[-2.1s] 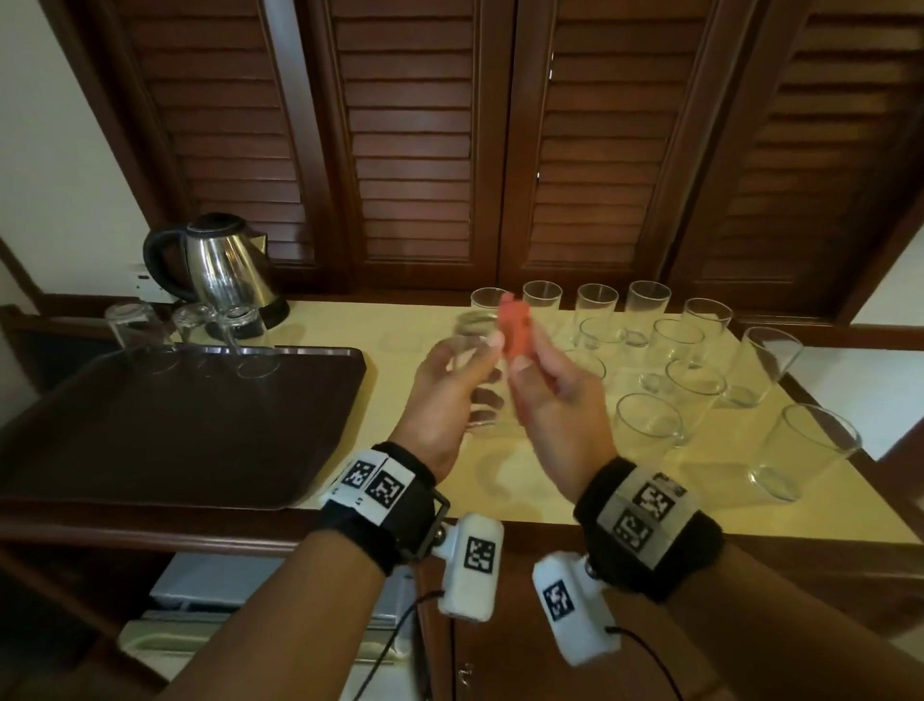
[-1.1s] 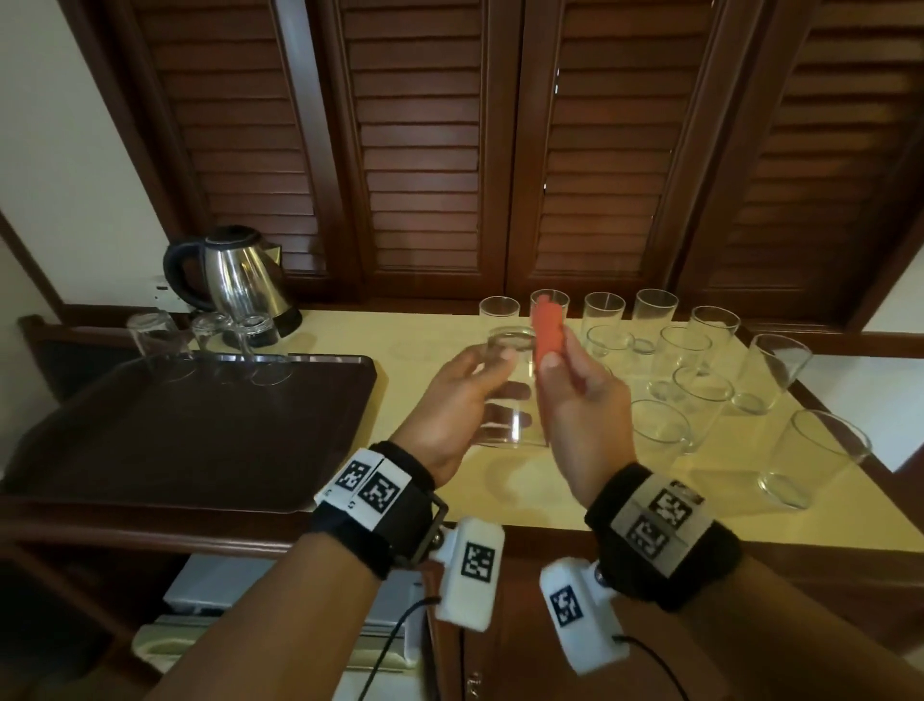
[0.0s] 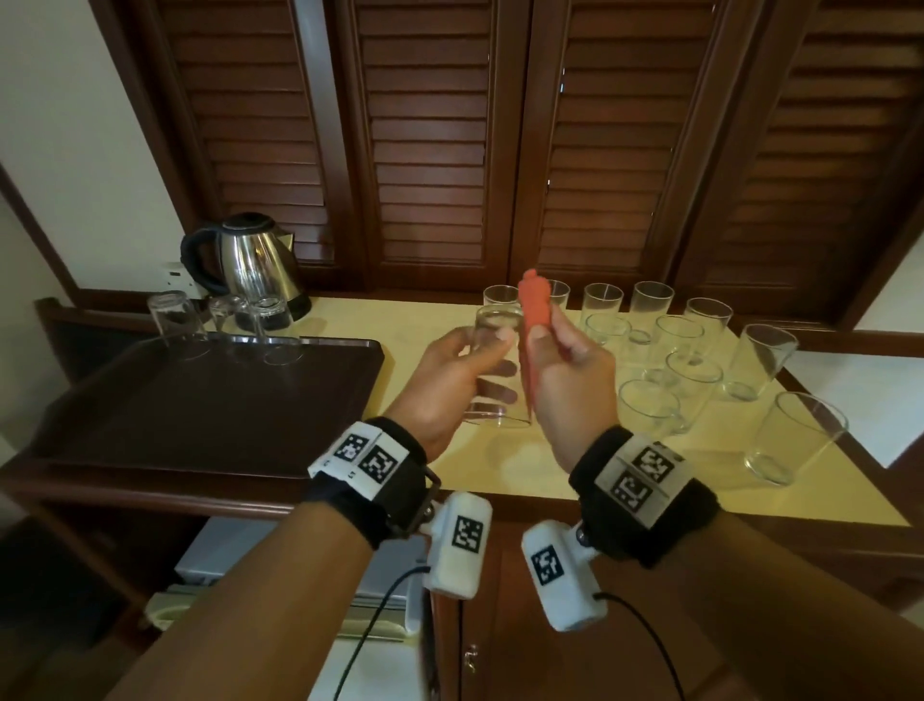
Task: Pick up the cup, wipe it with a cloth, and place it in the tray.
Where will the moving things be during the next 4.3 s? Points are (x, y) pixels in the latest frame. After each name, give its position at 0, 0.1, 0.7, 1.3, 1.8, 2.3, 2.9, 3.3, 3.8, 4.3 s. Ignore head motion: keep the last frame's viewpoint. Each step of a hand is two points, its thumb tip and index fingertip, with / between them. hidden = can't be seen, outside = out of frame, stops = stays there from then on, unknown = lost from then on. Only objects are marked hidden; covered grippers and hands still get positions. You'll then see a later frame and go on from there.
clear drinking glass: (500, 366) (461, 342) (475, 357) (500, 364) (492, 353) (483, 342) (505, 373) (476, 343) (468, 348) (492, 360)
folded red-orange cloth: (534, 321) (497, 323) (505, 334) (535, 329) (519, 323) (513, 323) (535, 327) (508, 325) (502, 327) (530, 341)
left hand: (500, 319)/(505, 335) (473, 295)/(494, 316) (473, 306)/(500, 328) (501, 327)/(508, 343) (492, 310)/(509, 334) (492, 292)/(508, 315) (505, 329)/(514, 349) (494, 307)/(502, 328) (489, 311)/(498, 330) (505, 325)/(502, 337)
right hand: (532, 334)/(539, 293) (509, 351)/(512, 304) (517, 358)/(525, 310) (538, 341)/(544, 300) (528, 342)/(534, 300) (520, 350)/(526, 307) (535, 343)/(539, 306) (517, 349)/(520, 307) (513, 349)/(513, 309) (528, 353)/(529, 318)

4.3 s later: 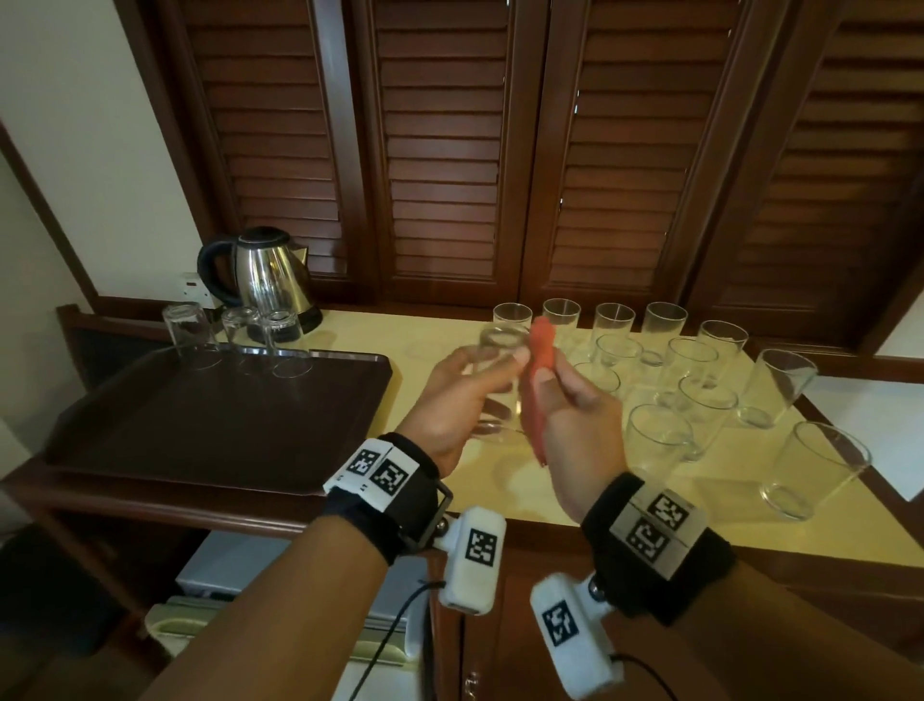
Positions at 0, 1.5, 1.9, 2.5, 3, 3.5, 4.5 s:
clear drinking glass: (500, 382) (504, 398) (471, 368) (479, 375) (470, 367) (482, 380) (511, 400)
folded red-orange cloth: (539, 364) (536, 355) (513, 357) (506, 359) (504, 358) (517, 360) (543, 355)
left hand: (514, 347)/(511, 358) (506, 358)/(511, 372) (494, 332)/(497, 347) (479, 330)/(494, 352) (477, 328)/(489, 349) (497, 339)/(509, 363) (510, 359)/(515, 371)
right hand: (536, 376)/(538, 340) (541, 368)/(545, 334) (525, 375)/(522, 337) (519, 378)/(520, 340) (514, 381)/(516, 343) (521, 381)/(524, 342) (540, 371)/(546, 335)

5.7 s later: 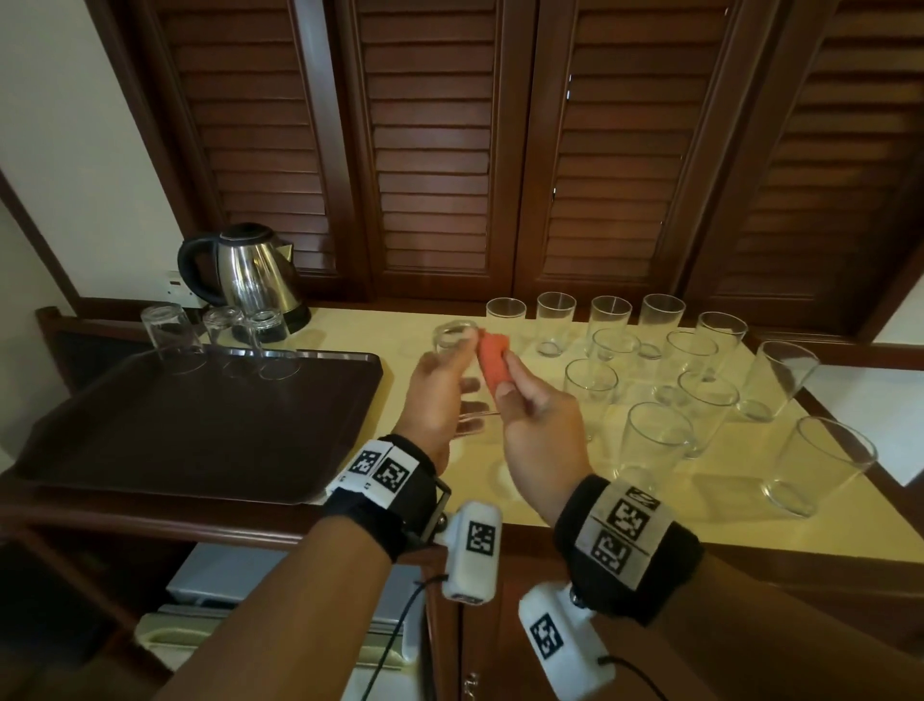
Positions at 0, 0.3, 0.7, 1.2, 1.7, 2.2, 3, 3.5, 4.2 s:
clear drinking glass: (463, 376) (473, 388) (496, 396) (498, 396) (489, 388) (470, 388) (482, 394) (424, 376) (379, 359)
folded red-orange cloth: (494, 361) (499, 364) (528, 359) (532, 353) (522, 354) (502, 355) (510, 347) (449, 343) (409, 335)
left hand: (477, 332)/(486, 354) (476, 344)/(493, 364) (491, 356)/(497, 369) (498, 355)/(504, 365) (494, 339)/(508, 359) (484, 337)/(493, 356) (482, 345)/(497, 367) (425, 325)/(445, 353) (387, 319)/(409, 340)
right hand: (507, 383)/(509, 347) (513, 386)/(517, 347) (525, 375)/(530, 340) (532, 366)/(536, 328) (531, 369)/(537, 330) (514, 372)/(517, 332) (521, 360)/(521, 323) (461, 356)/(466, 319) (417, 354)/(426, 315)

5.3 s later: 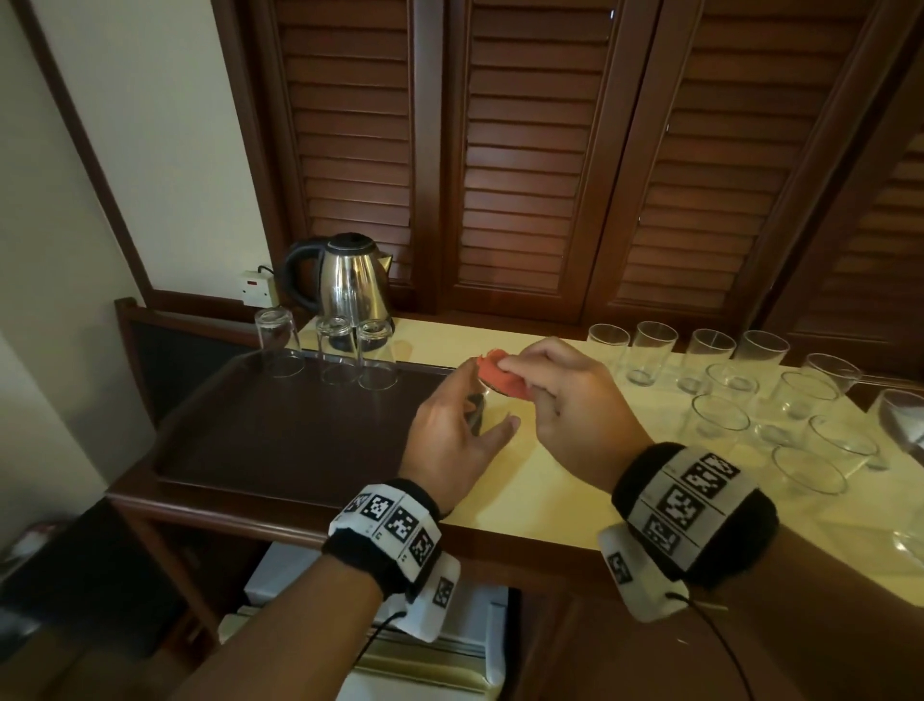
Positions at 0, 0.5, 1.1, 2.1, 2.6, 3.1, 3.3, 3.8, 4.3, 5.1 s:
clear drinking glass: (479, 400) (503, 413) (491, 404) (511, 416) (527, 420) (522, 416) (506, 408) (499, 405) (499, 405) (498, 413)
folded red-orange cloth: (502, 377) (513, 382) (513, 385) (524, 386) (546, 387) (546, 389) (544, 392) (529, 395) (517, 391) (512, 397)
left hand: (516, 420)/(499, 360) (527, 436)/(510, 376) (521, 424)/(506, 371) (533, 436)/(512, 373) (549, 439)/(527, 376) (544, 438)/(529, 383) (534, 433)/(519, 380) (530, 431)/(517, 381) (526, 428)/(512, 378) (527, 437)/(514, 377)
right hand: (535, 397)/(499, 363) (542, 408)/(511, 383) (549, 402)/(512, 375) (556, 403)/(522, 379) (577, 406)/(544, 376) (572, 406)/(540, 377) (569, 404)/(537, 380) (558, 405)/(522, 384) (545, 402)/(509, 381) (544, 412)/(507, 390)

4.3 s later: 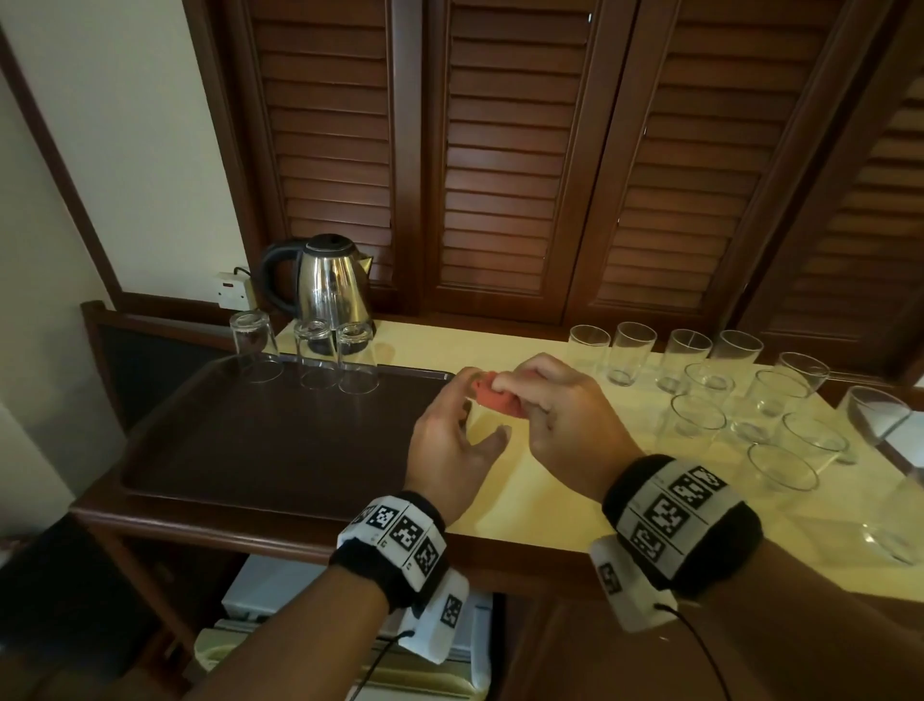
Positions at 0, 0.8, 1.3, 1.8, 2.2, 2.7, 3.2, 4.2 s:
clear drinking glass: (481, 409) (480, 417) (425, 410) (446, 417) (463, 419) (484, 413) (499, 414) (530, 400)
folded red-orange cloth: (498, 395) (494, 400) (505, 406) (469, 436) (468, 434) (486, 431) (503, 434) (540, 415)
left hand: (508, 432)/(493, 381) (509, 440)/(495, 380) (418, 376)/(411, 383) (429, 387)/(449, 403) (458, 386)/(437, 394) (472, 381)/(457, 383) (489, 362)/(467, 370) (523, 369)/(492, 365)
right hand: (526, 406)/(490, 385) (525, 415)/(488, 394) (530, 403)/(504, 380) (477, 440)/(466, 415) (475, 485)/(448, 408) (493, 464)/(466, 393) (522, 463)/(474, 397) (540, 465)/(509, 390)

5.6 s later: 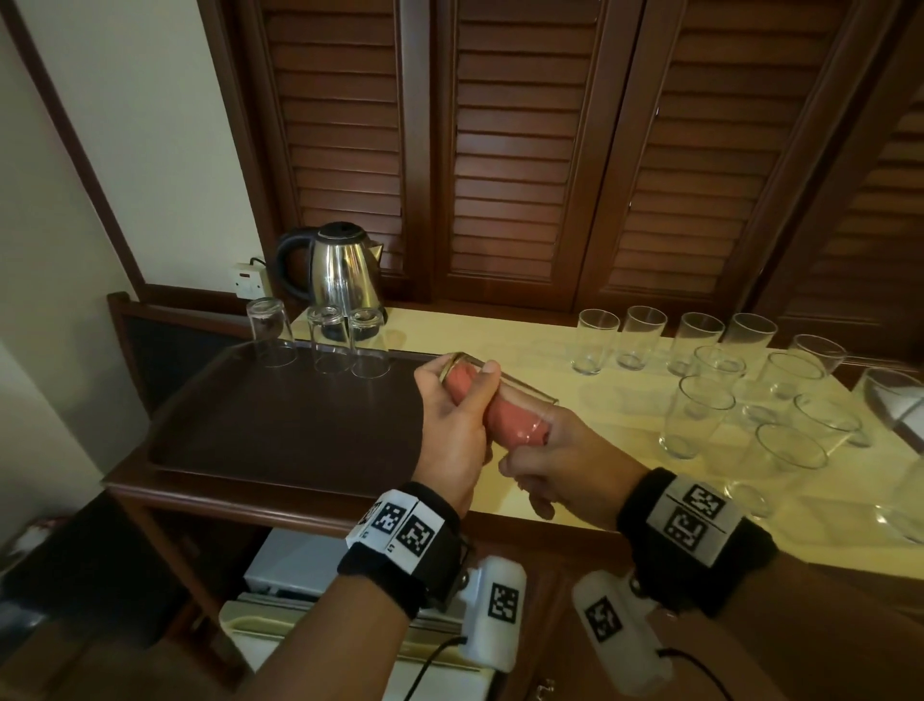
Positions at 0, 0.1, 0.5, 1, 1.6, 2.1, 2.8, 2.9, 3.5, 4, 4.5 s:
clear drinking glass: (497, 400) (501, 397) (501, 393) (498, 395) (496, 390) (495, 389) (499, 397) (500, 396) (500, 399) (506, 390) (514, 389)
left hand: (486, 366)/(463, 358) (483, 360)/(468, 364) (492, 356)/(471, 361) (496, 362)/(469, 358) (496, 356)/(469, 358) (495, 358)/(468, 349) (505, 372)/(469, 358) (511, 380)/(466, 355) (503, 360)/(470, 353) (506, 362)/(473, 349) (515, 351)/(478, 349)
right hand: (502, 467)/(469, 385) (519, 453)/(463, 379) (522, 445)/(459, 388) (505, 453)/(461, 403) (511, 444)/(460, 383) (493, 449)/(459, 385) (512, 458)/(465, 412) (495, 467)/(467, 411) (509, 457)/(466, 387) (501, 456)/(477, 395) (513, 447)/(485, 372)

